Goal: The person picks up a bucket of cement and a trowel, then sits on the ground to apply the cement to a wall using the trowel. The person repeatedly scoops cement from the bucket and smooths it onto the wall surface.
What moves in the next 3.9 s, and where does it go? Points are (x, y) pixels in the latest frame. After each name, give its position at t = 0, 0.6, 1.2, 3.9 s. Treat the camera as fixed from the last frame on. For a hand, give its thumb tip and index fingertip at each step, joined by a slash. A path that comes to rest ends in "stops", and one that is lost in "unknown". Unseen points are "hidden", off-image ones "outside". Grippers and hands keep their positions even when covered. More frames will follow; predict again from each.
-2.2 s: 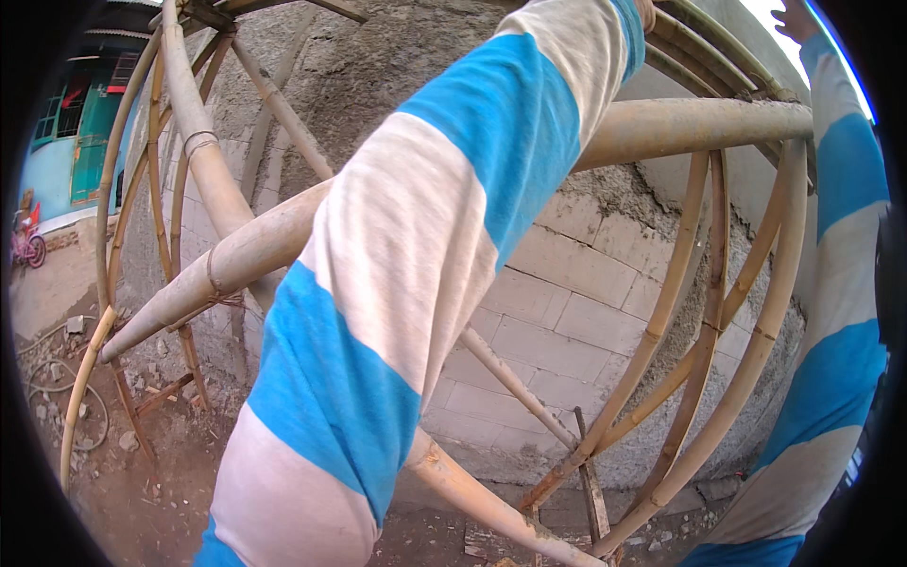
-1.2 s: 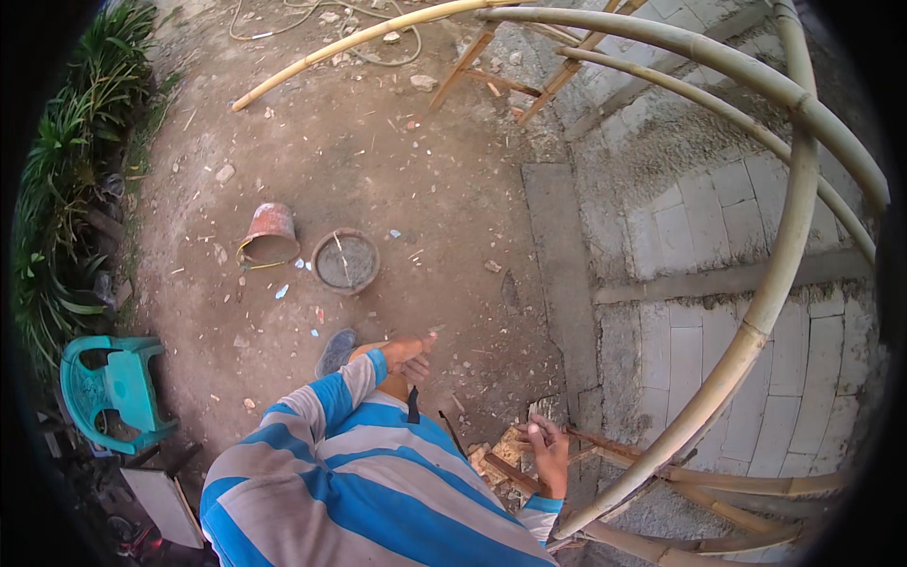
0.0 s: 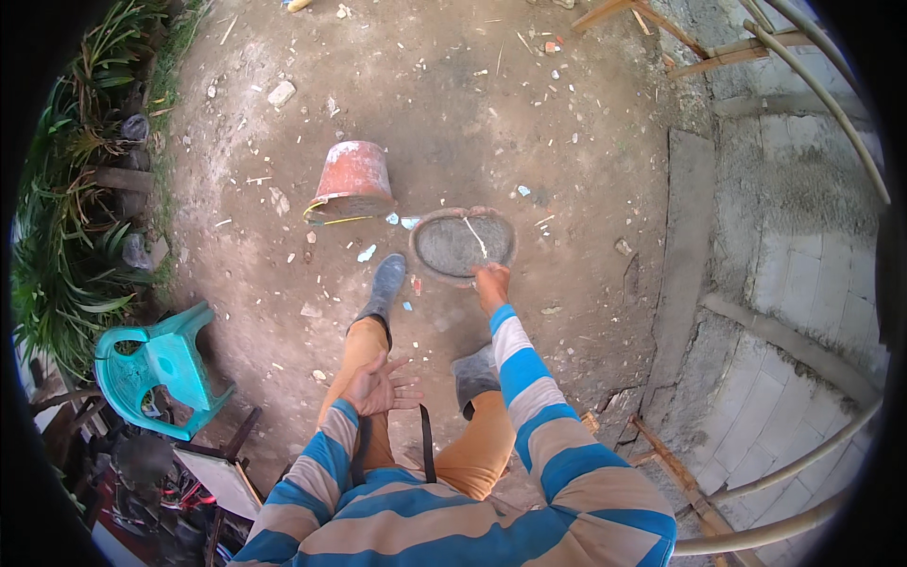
faded red bucket of cement with pale handle: (462, 244) outside hidden hidden
left hand: (381, 351)/(410, 360) (635, 445)/(641, 450) unknown

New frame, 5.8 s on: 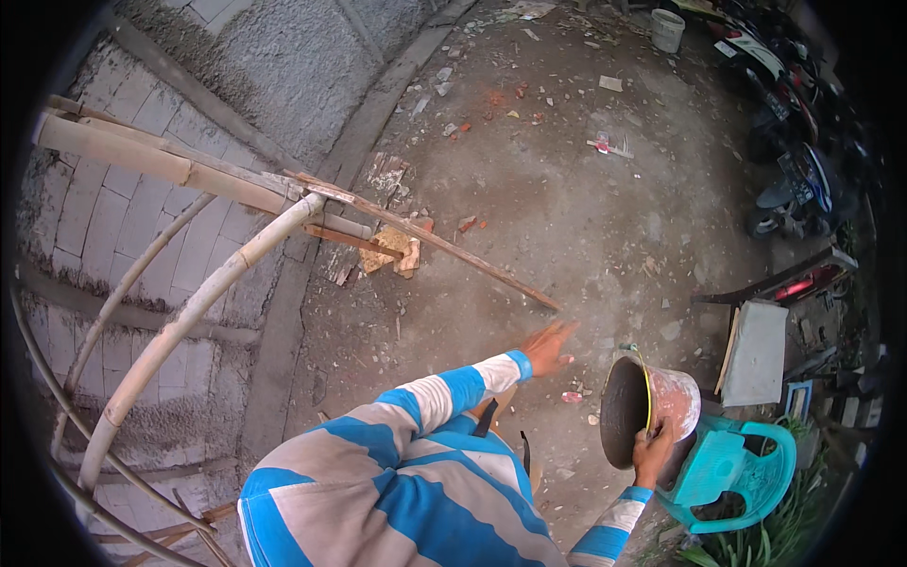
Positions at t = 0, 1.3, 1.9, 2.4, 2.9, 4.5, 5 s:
worn red bucket with yellow handle: (648, 412) (488, 131) (540, 47) (563, 62) outside outside (536, 9)
metal trowel with white handle: hidden hidden outside outside outside outside (499, 5)
left hand: (562, 359)/(566, 324) (473, 123)/(464, 139) (528, 56)/(523, 66) (545, 66)/(545, 76) (523, 2)/(523, 10) outside/(564, 5) (536, 20)/(547, 23)
right hand: (644, 431)/(656, 425) (682, 213)/(680, 215) (675, 123)/(674, 128) (648, 52)/(648, 54) (615, 7)/(615, 8) outside (509, 2)/(512, 3)

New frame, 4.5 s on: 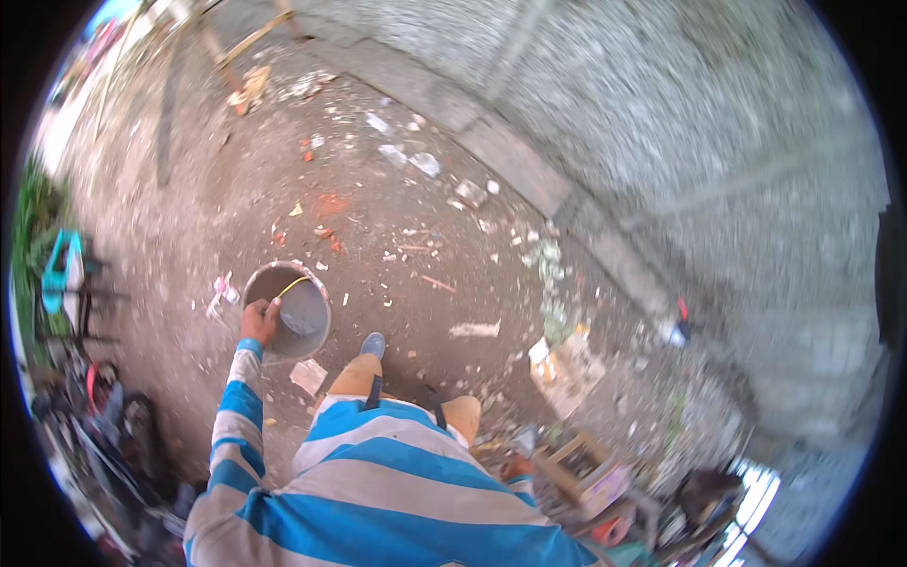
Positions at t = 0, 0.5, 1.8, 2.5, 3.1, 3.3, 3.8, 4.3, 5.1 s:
worn red bucket with yellow handle: (286, 310) (234, 217) (334, 62) (340, 68) (339, 78) (342, 79) (337, 85) (335, 88) (352, 76)
metal trowel with white handle: (524, 442) (520, 297) (443, 123) (431, 108) (461, 124) (438, 107) (464, 115) (457, 113) (433, 97)
left hand: (278, 297)/(267, 308) (217, 198)/(209, 215) (323, 64)/(317, 65) (323, 76)/(321, 74) (316, 91)/(315, 84) (319, 95)/(318, 83) (314, 93)/(303, 82) (310, 91)/(306, 90) (330, 83)/(333, 77)
right hand: (506, 460)/(517, 451) (496, 305)/(497, 313) (430, 117)/(429, 124) (417, 107)/(418, 111) (438, 116)/(441, 121) (419, 104)/(422, 109) (448, 113)/(453, 116) (438, 115)/(446, 116) (422, 101)/(425, 101)

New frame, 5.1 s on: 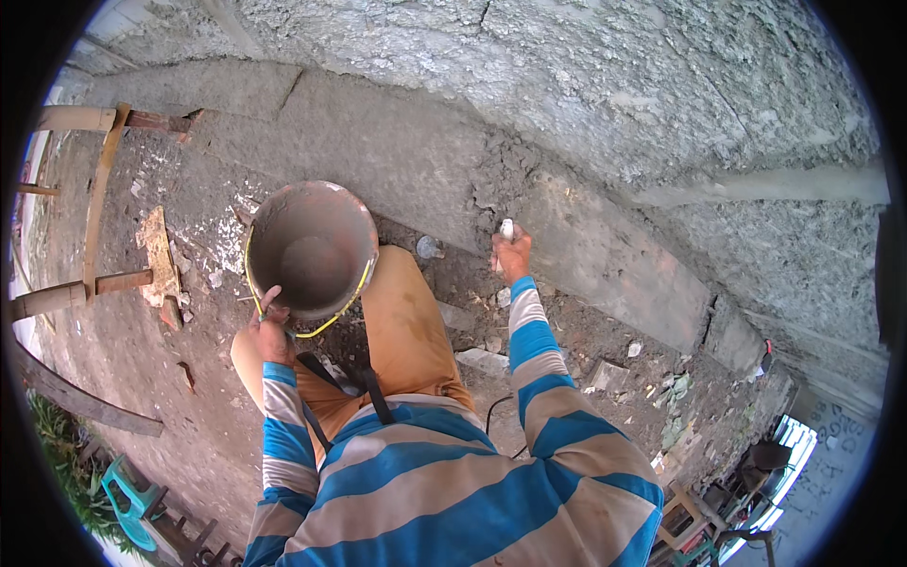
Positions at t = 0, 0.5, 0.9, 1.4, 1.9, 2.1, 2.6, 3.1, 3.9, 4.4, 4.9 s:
metal trowel with white handle: (503, 198) (389, 218) (534, 261) (478, 220) (467, 210) (511, 234) (465, 185) (366, 210) (475, 180) (471, 184) (509, 182)
left hand: (281, 311)/(275, 288) (298, 294)/(297, 269) (271, 309)/(271, 288) (292, 300)/(288, 275) (296, 296)/(290, 268) (292, 303)/(284, 273) (294, 303)/(287, 273) (295, 298)/(287, 267) (283, 301)/(275, 271) stops
right hand: (494, 235)/(499, 229) (421, 266)/(425, 242) (505, 296)/(517, 288) (460, 252)/(468, 248) (460, 274)/(472, 258) (496, 270)/(507, 259) (460, 221)/(466, 214) (422, 263)/(422, 234) (483, 241)/(496, 216) (467, 244)/(484, 222) (473, 227)/(492, 216)

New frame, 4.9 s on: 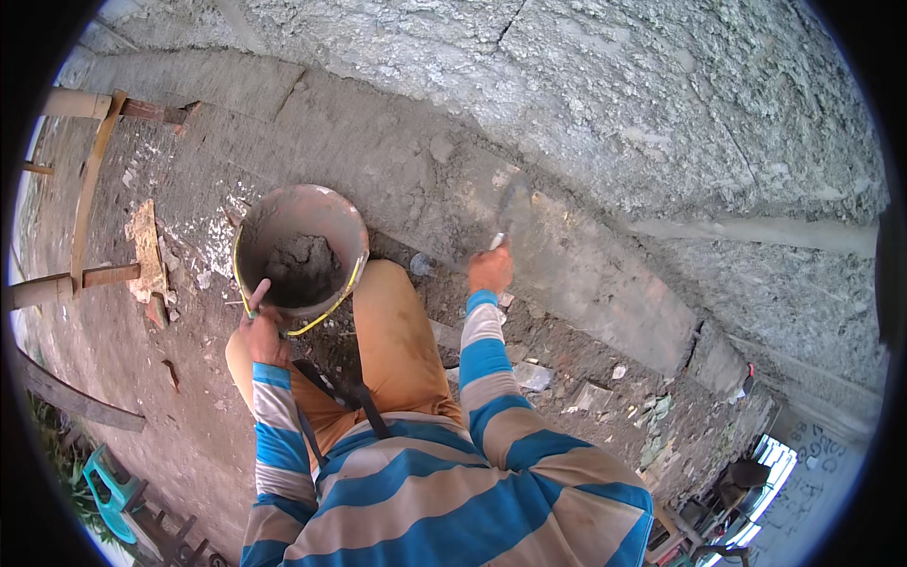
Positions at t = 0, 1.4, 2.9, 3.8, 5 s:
metal trowel with white handle: (512, 206) (490, 214) (404, 199) (421, 187) (378, 198)
left hand: (277, 314)/(269, 281) (278, 311)/(273, 279) (298, 302)/(289, 272) stops
right hand: (472, 249)/(492, 239) (475, 257)/(488, 249) (409, 263)/(418, 235) (424, 230)/(434, 225) (401, 248)/(401, 214)

